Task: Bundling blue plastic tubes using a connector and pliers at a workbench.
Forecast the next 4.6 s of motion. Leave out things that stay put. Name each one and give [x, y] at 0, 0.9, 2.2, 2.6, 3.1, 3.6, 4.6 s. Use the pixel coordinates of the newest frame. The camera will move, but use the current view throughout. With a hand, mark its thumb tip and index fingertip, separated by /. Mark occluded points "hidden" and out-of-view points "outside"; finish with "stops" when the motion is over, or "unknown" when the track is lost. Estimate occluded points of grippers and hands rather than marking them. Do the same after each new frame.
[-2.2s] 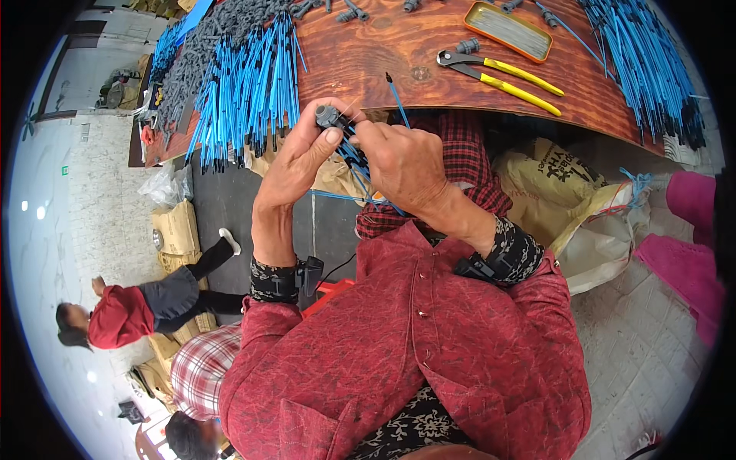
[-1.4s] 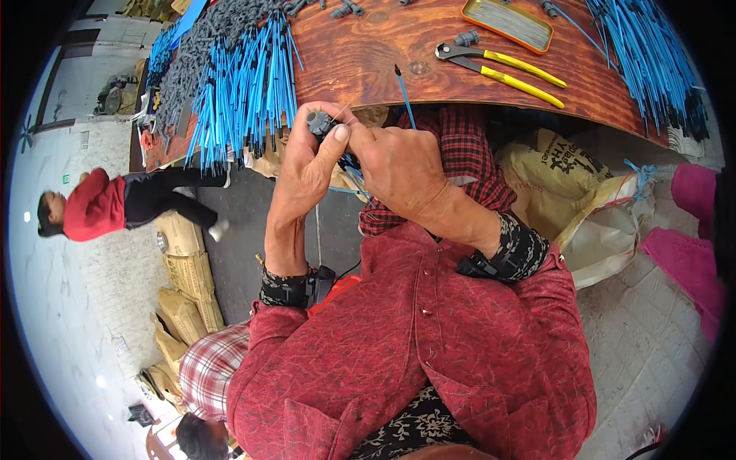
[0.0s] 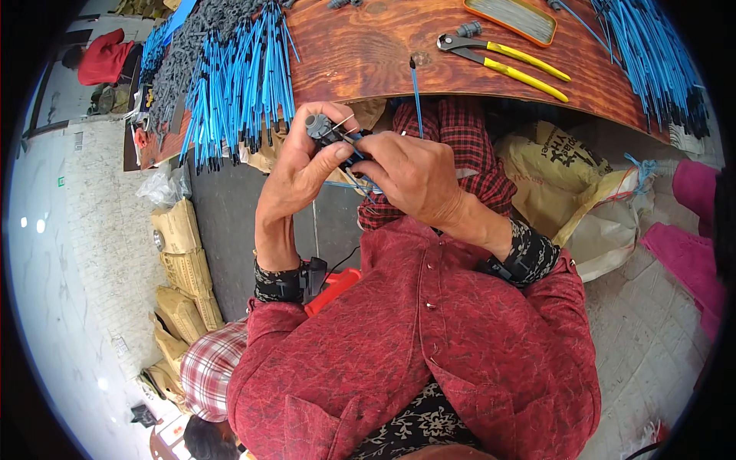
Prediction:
bundle of blue tubes with gray connector: [345, 154] [346, 151] [358, 151] [360, 152] [362, 155] [362, 161] [365, 170]
yellow-handled pliers: [497, 60] [497, 60] [497, 60] [497, 60] [497, 60] [496, 59] [446, 134]
left hand: [349, 146]/[340, 117] [352, 140]/[346, 117] [363, 136]/[356, 116] [362, 133]/[356, 117] [360, 134]/[355, 119] [367, 149]/[360, 130] [382, 163]/[381, 105]
right hand: [358, 169]/[371, 147] [371, 157]/[373, 153] [373, 155]/[393, 147] [374, 126]/[369, 109] [431, 86]/[425, 74] [511, 77]/[525, 68] [468, 173]/[486, 150]

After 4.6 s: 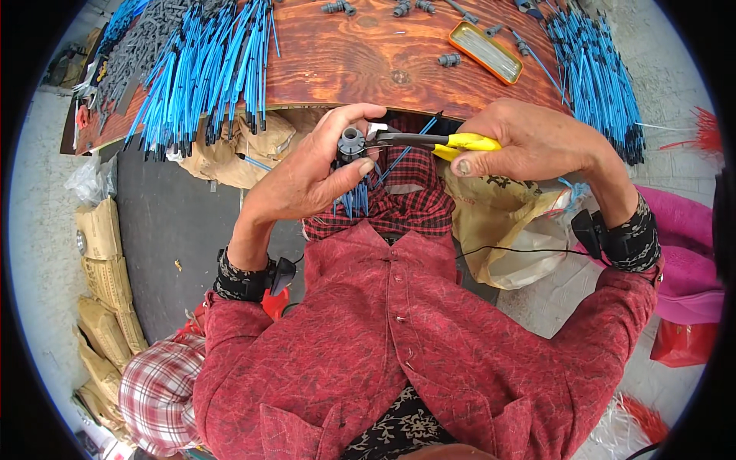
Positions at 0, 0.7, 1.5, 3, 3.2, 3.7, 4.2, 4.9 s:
bundle of blue tubes with gray connector: [352, 170] [340, 166] [336, 164] [336, 147] [337, 148] [332, 148] [327, 154] [336, 158]
yellow-handled pliers: [443, 145] [425, 147] [394, 149] [488, 103] stops
left hand: [371, 165]/[377, 111] [352, 157]/[356, 126] [342, 150]/[345, 121] [345, 129]/[336, 103] [348, 133]/[339, 104] [344, 129]/[337, 110] [338, 143]/[332, 118] [347, 139]/[338, 117]
right hand: [460, 179]/[467, 163] [429, 172]/[436, 158] [386, 168]/[391, 156] [346, 155]/[353, 136] [348, 153]/[355, 136] [350, 150]/[352, 136] [341, 160]/[350, 150] [359, 155]/[361, 145]

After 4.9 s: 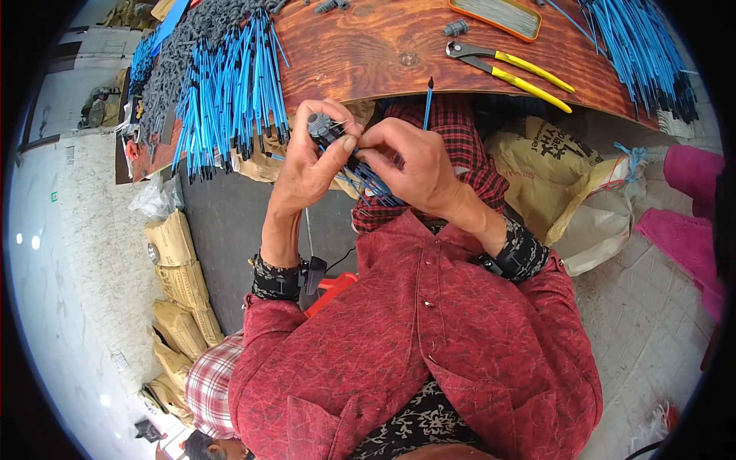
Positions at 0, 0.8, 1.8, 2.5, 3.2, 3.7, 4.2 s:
bundle of blue tubes with gray connector: [347, 158] [360, 153] [369, 149] stops
yellow-handled pliers: [505, 68] [505, 68] [505, 68] [505, 68] [506, 67] [459, 114] [452, 88]
left hand: [355, 137]/[341, 118] [363, 129]/[350, 109] [376, 128]/[365, 107] [378, 132]/[368, 109] [381, 129]/[372, 110] [382, 131]/[372, 112] [380, 126]/[371, 106]
right hand: [372, 150]/[371, 140] [363, 128]/[375, 122] [386, 121]/[389, 118] [382, 104]/[388, 98] [515, 87]/[526, 74] [477, 137]/[474, 117] [494, 97]/[478, 67]

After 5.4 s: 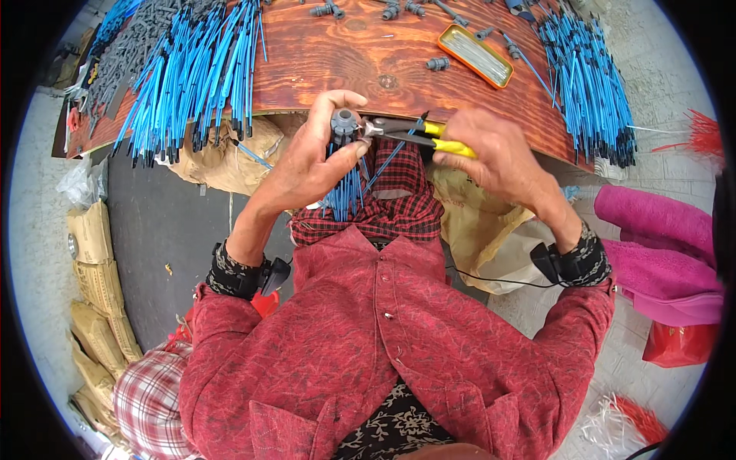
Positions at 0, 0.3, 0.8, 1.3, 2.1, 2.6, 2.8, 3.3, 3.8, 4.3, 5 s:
yellow-handled pliers: [437, 137] [411, 155] [404, 158] [434, 155] [458, 165] [460, 147] [452, 161] [437, 176] [438, 189] [436, 151] [441, 179]
left hand: [360, 149]/[360, 106] [358, 165]/[356, 121] [355, 163]/[345, 131] [360, 162]/[359, 110] [377, 155]/[372, 112] [370, 155]/[371, 114] [370, 159]/[374, 122] [361, 164]/[366, 121] [357, 173]/[371, 128] [356, 153]/[357, 113] [362, 163]/[368, 131]
right hand: [442, 164]/[448, 142] [413, 183]/[421, 170] [400, 182]/[409, 172] [433, 181]/[448, 176] [481, 180]/[471, 187] [478, 175]/[502, 132] [482, 186]/[482, 157] [465, 225]/[467, 187] [465, 180]/[452, 236] [461, 185]/[457, 127] [474, 216]/[431, 188]

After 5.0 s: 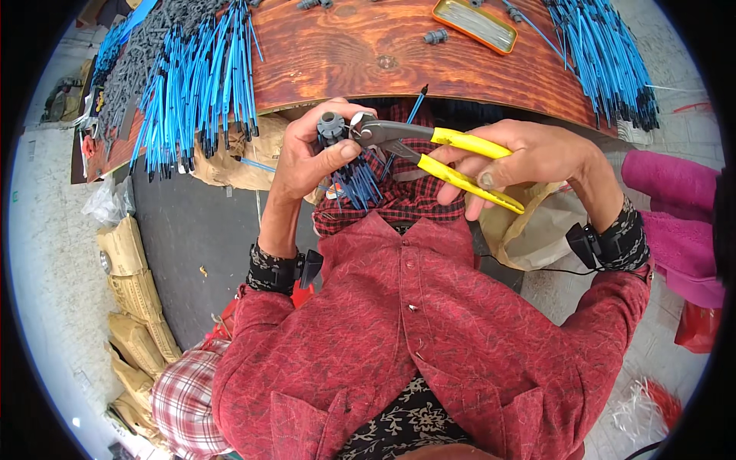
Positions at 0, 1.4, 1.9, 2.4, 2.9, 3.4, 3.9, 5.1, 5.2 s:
bundle of blue tubes with gray connector: [347, 160] [338, 149] [336, 149] [350, 150] [354, 151] [343, 152] [349, 155] stops
yellow-handled pliers: [437, 154] [421, 121] [356, 88] [360, 69] [375, 65] [410, 115] [432, 152] [422, 160] [420, 162]
left hand: [360, 148]/[365, 115] [343, 132]/[339, 90] [330, 140]/[336, 106] [351, 132]/[346, 116] [357, 130]/[350, 118] [345, 137]/[348, 87] [350, 143]/[362, 94] [353, 151]/[360, 113] [350, 152]/[356, 114]
right hand: [483, 191]/[436, 165] [444, 152]/[426, 137] [365, 141]/[363, 88] [362, 109]/[368, 72] [367, 117]/[376, 74] [424, 148]/[406, 124] [468, 182]/[431, 152] [443, 187]/[420, 154] [438, 189]/[415, 156]

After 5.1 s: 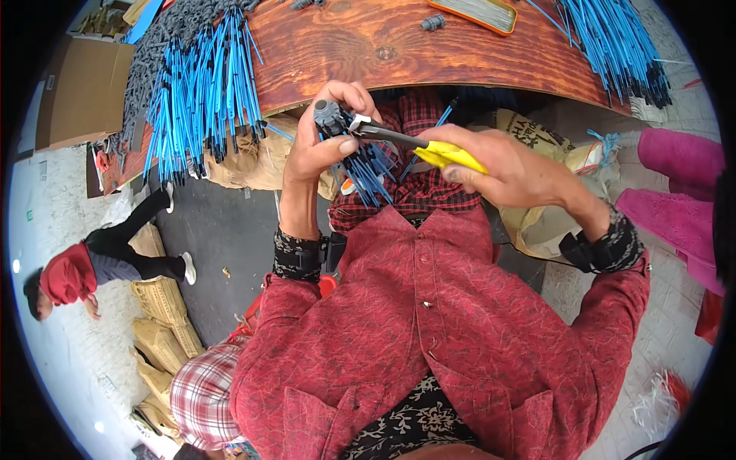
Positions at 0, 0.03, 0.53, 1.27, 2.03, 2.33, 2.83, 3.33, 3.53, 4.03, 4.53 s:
bundle of blue tubes with gray connector: [352, 152] [350, 152] [341, 160] [353, 151] [354, 158] [348, 157] [348, 152] [354, 167] [350, 163] [360, 160] [361, 159]
yellow-handled pliers: [428, 149] [426, 152] [406, 165] [434, 143] [439, 164] [430, 164] [428, 145] [442, 189] [433, 177] [447, 167] [443, 165]
left hand: [355, 145]/[360, 106] [352, 146]/[357, 108] [336, 155]/[340, 118] [353, 144]/[365, 114] [359, 158]/[380, 111] [349, 161]/[371, 126] [351, 152]/[374, 105] [360, 188]/[389, 138] [358, 171]/[381, 137] [373, 165]/[396, 125] [372, 166]/[395, 126]
right hand: [451, 175]/[425, 143] [446, 179]/[421, 146] [423, 187]/[400, 153] [458, 180]/[465, 128] [472, 170]/[463, 195] [462, 205]/[464, 179] [462, 179]/[462, 143] [458, 186]/[456, 229] [460, 207]/[448, 204] [486, 208]/[451, 199] [484, 188]/[439, 181]

